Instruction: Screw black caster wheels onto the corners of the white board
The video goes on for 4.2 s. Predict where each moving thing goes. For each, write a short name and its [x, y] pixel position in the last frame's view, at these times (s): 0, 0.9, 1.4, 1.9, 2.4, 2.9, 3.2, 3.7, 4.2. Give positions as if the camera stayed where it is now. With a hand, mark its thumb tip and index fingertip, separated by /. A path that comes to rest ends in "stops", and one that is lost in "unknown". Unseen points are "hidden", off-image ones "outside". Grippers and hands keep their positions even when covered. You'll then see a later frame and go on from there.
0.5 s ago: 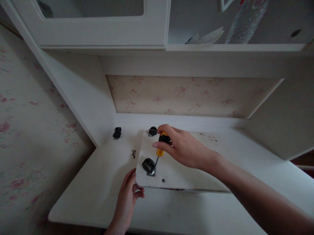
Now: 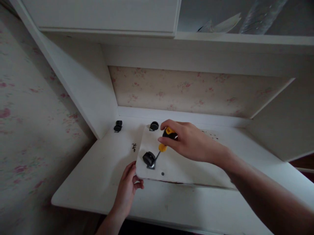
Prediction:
left hand: [137, 166]/[137, 164] [136, 167]/[137, 164] [137, 166]/[137, 164] [137, 166]/[137, 164] [137, 167]/[138, 164] [137, 167]/[138, 164] [137, 167]/[138, 164] [133, 165]/[136, 165] [127, 150]/[129, 152]
right hand: [160, 138]/[159, 130] [159, 142]/[158, 131] [160, 142]/[161, 132] [161, 140]/[161, 129] [161, 140]/[163, 130] [160, 143]/[159, 131] [159, 141]/[160, 130] [159, 145]/[158, 132] [161, 144]/[160, 131]

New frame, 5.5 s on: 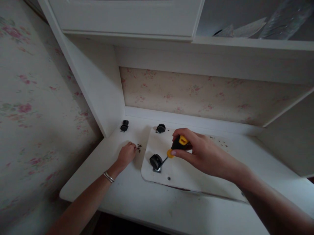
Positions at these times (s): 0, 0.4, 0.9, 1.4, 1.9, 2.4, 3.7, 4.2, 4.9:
yellow and black screwdriver: [174, 149] [174, 149] [176, 151] [174, 150] [188, 148] [172, 157] hidden hidden [184, 150]
small dark screw: hidden hidden hidden hidden hidden hidden [141, 162] [136, 155] [140, 146]
left hand: [138, 150]/[136, 150] [134, 148]/[135, 151] [136, 162]/[136, 163] [141, 169]/[142, 172] [139, 171]/[139, 177] [134, 170]/[135, 175] [141, 166]/[142, 167] [138, 158]/[139, 161] [138, 165]/[140, 165]
right hand: [173, 151]/[173, 137] [172, 151]/[174, 138] [167, 146]/[181, 140] [169, 147]/[176, 137] [189, 138]/[191, 136] [170, 155]/[173, 154] unknown

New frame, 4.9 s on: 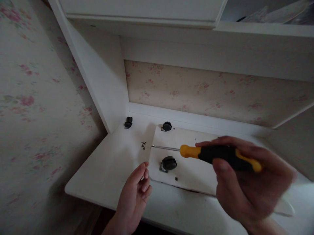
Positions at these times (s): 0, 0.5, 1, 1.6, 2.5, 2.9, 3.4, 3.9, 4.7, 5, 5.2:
yellow and black screwdriver: [206, 154] [158, 142] [155, 142] [157, 146] [164, 143] [160, 142] [165, 143] [167, 140] stops
left hand: [146, 164]/[147, 165] [147, 169]/[146, 169] [149, 166]/[147, 164] [155, 155]/[152, 141] [167, 147]/[167, 145] [166, 150]/[166, 145] [171, 153]/[171, 140] [170, 149]/[170, 144] [171, 151]/[174, 144] [169, 148]/[172, 143] [171, 151]/[170, 144]
right hand: [210, 162]/[241, 154] [153, 136]/[151, 127] [150, 144]/[146, 133] [146, 139]/[149, 133] [158, 137]/[153, 123] [157, 138]/[148, 125] [162, 137]/[159, 137] [162, 136]/[162, 127] [165, 137]/[155, 131] [165, 137]/[157, 128] [165, 137]/[165, 130]

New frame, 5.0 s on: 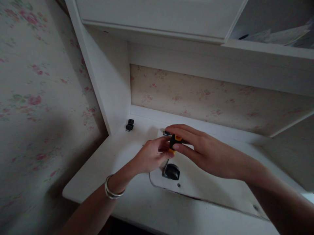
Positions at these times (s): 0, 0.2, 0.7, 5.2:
black caster wheel: [130, 127] [130, 127] [130, 127] [154, 136]
left hand: [176, 154]/[178, 149] [178, 157]/[176, 150] [176, 154]/[178, 148] [151, 146]/[149, 146]
right hand: [175, 144]/[165, 134] [174, 143]/[172, 136] [177, 142]/[169, 131] unknown

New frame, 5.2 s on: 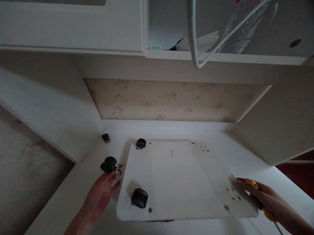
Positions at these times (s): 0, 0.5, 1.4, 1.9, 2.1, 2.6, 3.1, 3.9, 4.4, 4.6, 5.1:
yellow and black screwdriver: hidden [245, 202] [250, 176] [234, 146] [227, 145] [230, 143] [222, 141] [223, 150] [223, 150] [227, 151] [224, 150]
white board: [183, 175] [169, 173] [157, 173] stops
black caster wheel: [109, 164] [105, 161] [193, 146] stops
left hand: [113, 174]/[113, 173] [112, 169]/[111, 174] [190, 152]/[189, 149] [192, 151]/[190, 150] [192, 150]/[190, 151] [191, 149]/[189, 147] [190, 149]/[188, 147] [188, 149]/[189, 148] [190, 149]/[191, 149] stops

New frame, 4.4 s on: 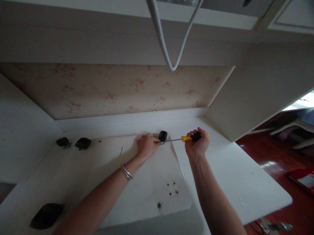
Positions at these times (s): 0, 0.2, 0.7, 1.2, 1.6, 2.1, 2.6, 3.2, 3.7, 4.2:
yellow and black screwdriver: [189, 138] [192, 139] [190, 138] [190, 139] [190, 139] [185, 133] [182, 131] [187, 129] [183, 130] [183, 131]
left hand: [159, 142]/[161, 141] [159, 142]/[160, 141] [161, 141]/[158, 141] [159, 144]/[159, 142] [158, 143]/[158, 142] [151, 145]/[158, 143] [151, 145]/[158, 145] [156, 145]/[158, 145] [157, 143]/[157, 148] [157, 144]/[157, 148]
right hand: [203, 127]/[199, 126] [202, 128]/[203, 133] [205, 127]/[200, 127] [199, 130]/[201, 135] [200, 129]/[202, 135] [189, 121]/[193, 126] [182, 118]/[188, 122] [189, 116]/[194, 121] [183, 118]/[189, 122] [183, 118]/[188, 122]

